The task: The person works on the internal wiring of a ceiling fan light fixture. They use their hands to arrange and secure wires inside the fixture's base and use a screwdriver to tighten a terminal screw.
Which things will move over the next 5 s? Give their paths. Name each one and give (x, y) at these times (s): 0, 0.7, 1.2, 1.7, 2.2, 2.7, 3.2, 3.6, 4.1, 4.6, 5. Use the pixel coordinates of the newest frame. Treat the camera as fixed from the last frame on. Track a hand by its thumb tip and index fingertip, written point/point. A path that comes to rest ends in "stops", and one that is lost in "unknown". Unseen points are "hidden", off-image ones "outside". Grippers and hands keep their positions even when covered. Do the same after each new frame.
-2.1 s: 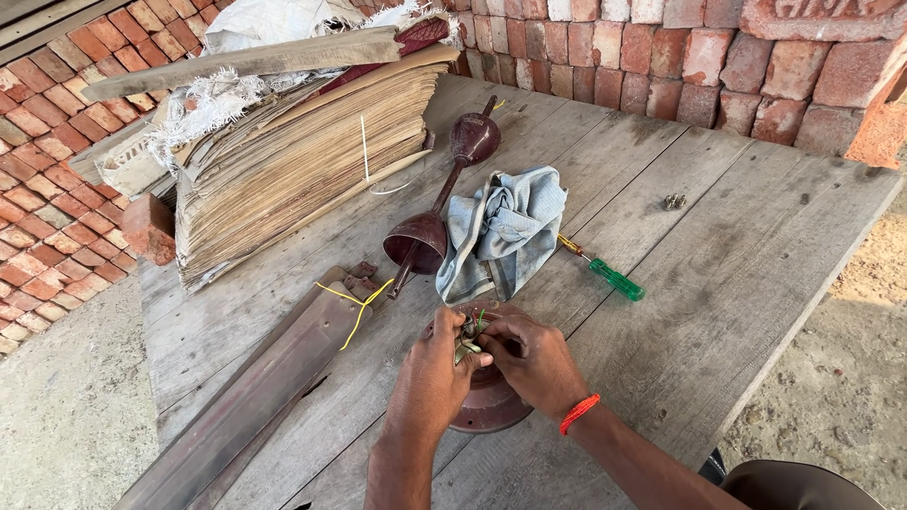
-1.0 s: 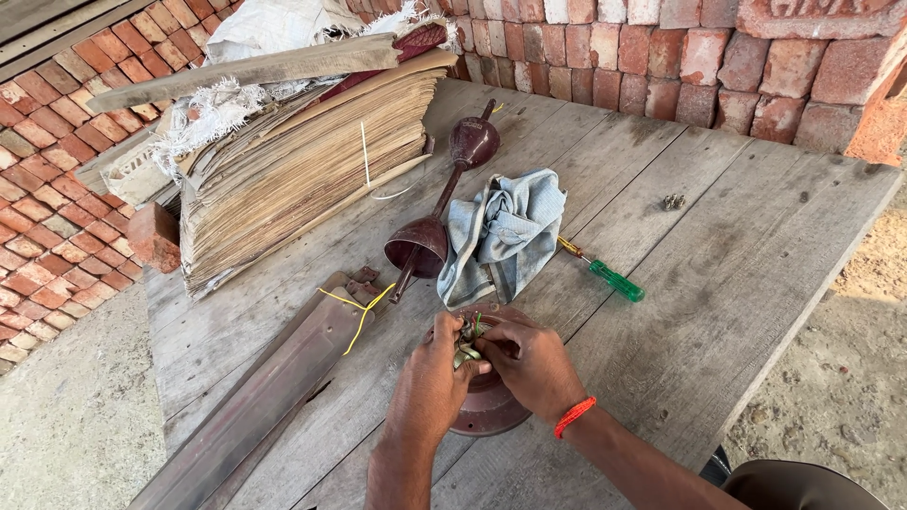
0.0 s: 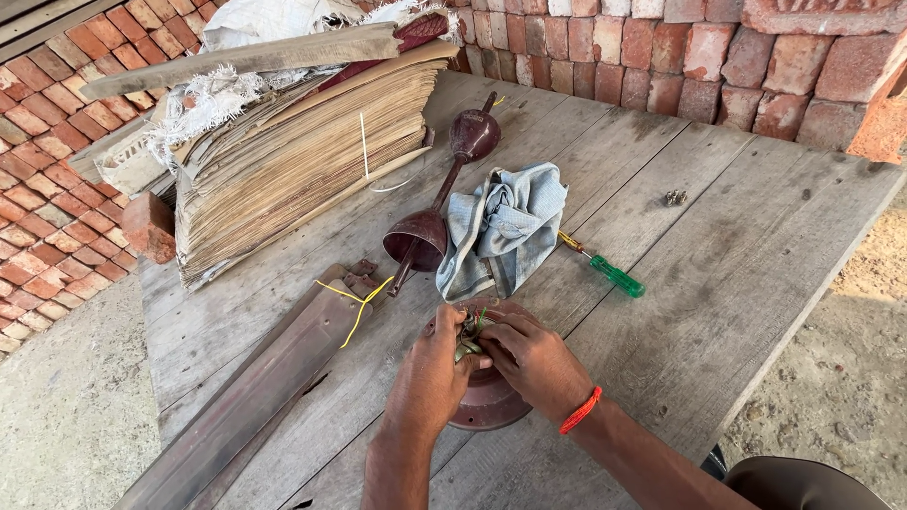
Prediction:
left hand: (493, 363)/(461, 319) (467, 371)/(463, 316) (463, 366)/(457, 313) (456, 371)/(463, 320) (458, 368)/(461, 315) (463, 368)/(463, 316) (459, 370)/(462, 317) (462, 368)/(462, 312) (481, 373)/(467, 317) (477, 374)/(467, 320) (474, 370)/(461, 311)
right hand: (487, 353)/(485, 333) (483, 350)/(482, 339) (485, 347)/(483, 334) (485, 344)/(485, 332) (486, 348)/(484, 334) (483, 341)/(481, 332) (490, 338)/(486, 331) stops

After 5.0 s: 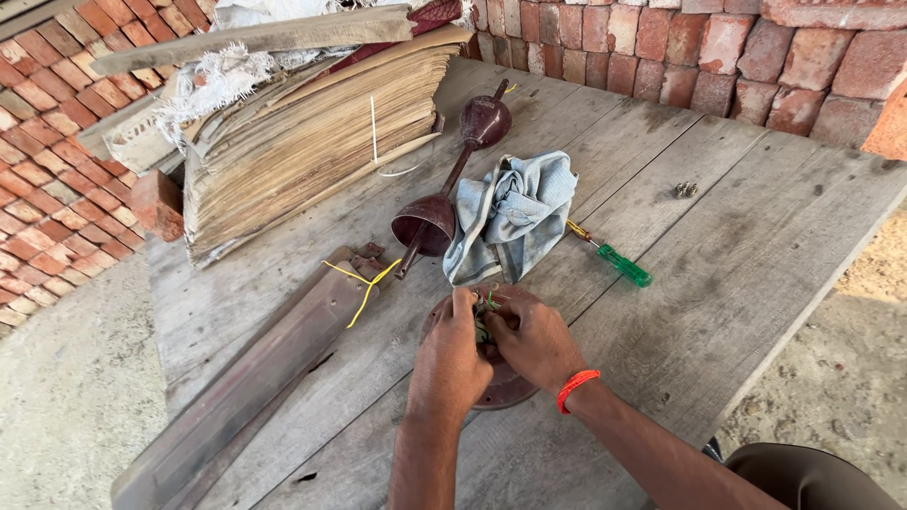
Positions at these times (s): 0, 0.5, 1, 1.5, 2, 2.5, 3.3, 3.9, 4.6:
left hand: (478, 354)/(467, 295) (480, 351)/(472, 303) (479, 356)/(472, 306) (482, 361)/(470, 302) (486, 367)/(470, 302) (488, 363)/(469, 299) (500, 366)/(476, 301) (494, 366)/(474, 314) (491, 365)/(473, 311)
right hand: (494, 318)/(492, 322) (497, 315)/(496, 314) (493, 323)/(489, 324) (499, 326)/(496, 334) (494, 322)/(494, 333) (495, 328)/(493, 342) (493, 316)/(490, 339) (494, 328)/(491, 334) (492, 320)/(497, 339)

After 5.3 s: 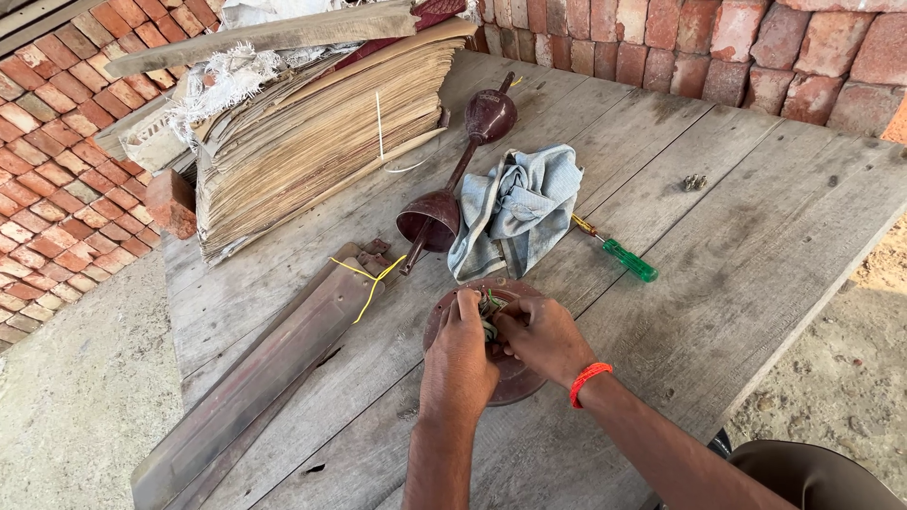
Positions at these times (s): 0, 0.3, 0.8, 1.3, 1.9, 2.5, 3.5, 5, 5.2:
right hand: (499, 318)/(498, 334) (503, 311)/(502, 334) (497, 312)/(500, 335) (499, 328)/(500, 335) (502, 329)/(498, 334) (504, 332)/(503, 333) (509, 337)/(504, 339) stops

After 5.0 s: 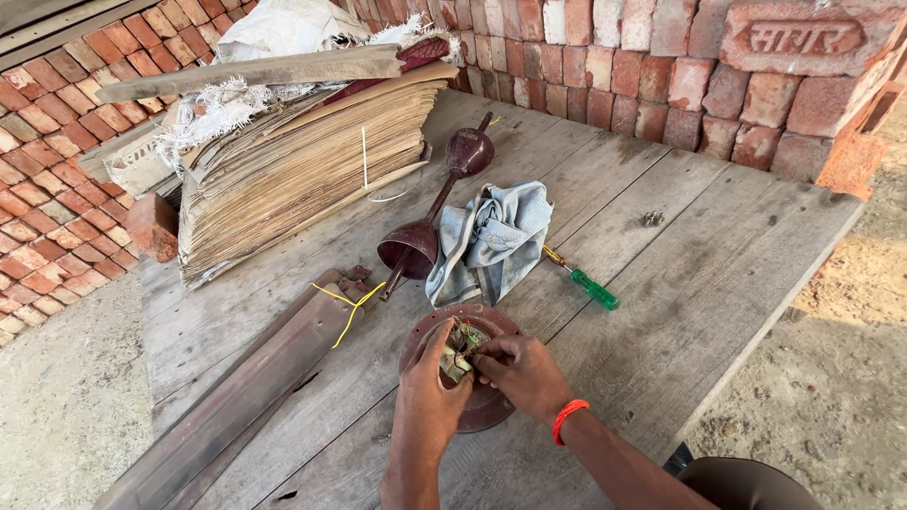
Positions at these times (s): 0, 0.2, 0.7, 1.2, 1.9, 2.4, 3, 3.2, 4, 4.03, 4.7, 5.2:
left hand: (479, 377)/(450, 317) (478, 373)/(455, 315) (477, 374)/(452, 317) (465, 371)/(453, 318) (448, 361)/(438, 310) (434, 367)/(430, 309) (435, 367)/(433, 307) (435, 370)/(434, 309) (443, 364)/(432, 308) (442, 364)/(432, 309) (439, 366)/(435, 307) (435, 371)/(430, 313)
right hand: (479, 361)/(474, 362) (484, 362)/(481, 363) (481, 362)/(476, 360) (486, 363)/(481, 365) (477, 355)/(477, 356) (475, 339)/(472, 341) stops

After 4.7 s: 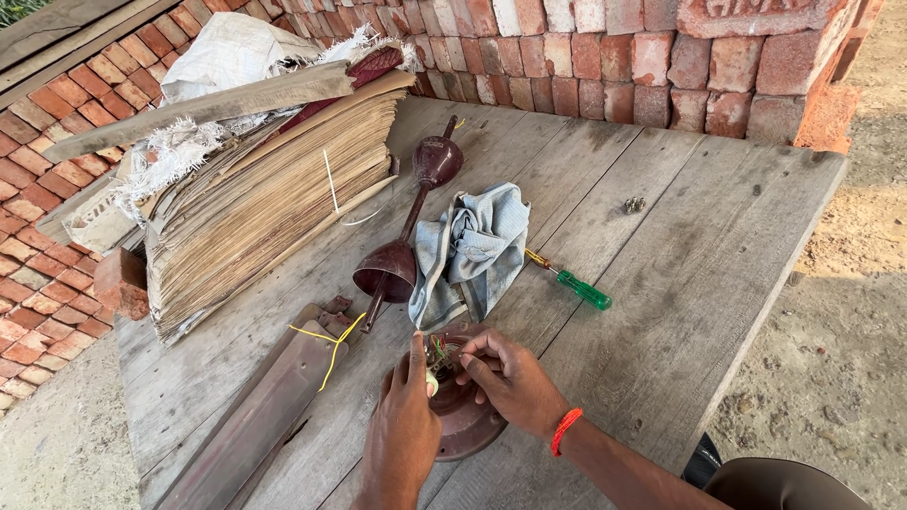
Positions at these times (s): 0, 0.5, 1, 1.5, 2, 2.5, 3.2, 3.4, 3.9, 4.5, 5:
left hand: (426, 394)/(415, 332) (423, 400)/(411, 339) (423, 398)/(412, 335) (433, 382)/(415, 333) (435, 384)/(414, 330) (429, 386)/(415, 326) (438, 374)/(422, 324) (440, 379)/(420, 327) (440, 385)/(418, 344) (442, 379)/(421, 339) (433, 371)/(431, 351)
right hand: (464, 359)/(463, 363) (465, 360)/(463, 362) (465, 362)/(463, 362) (466, 363)/(465, 361) (468, 363)/(467, 363) (472, 375)/(473, 366) (479, 354)/(477, 344) (478, 349)/(479, 340) (474, 353)/(474, 343) (474, 365)/(480, 365) (485, 356)/(470, 352)

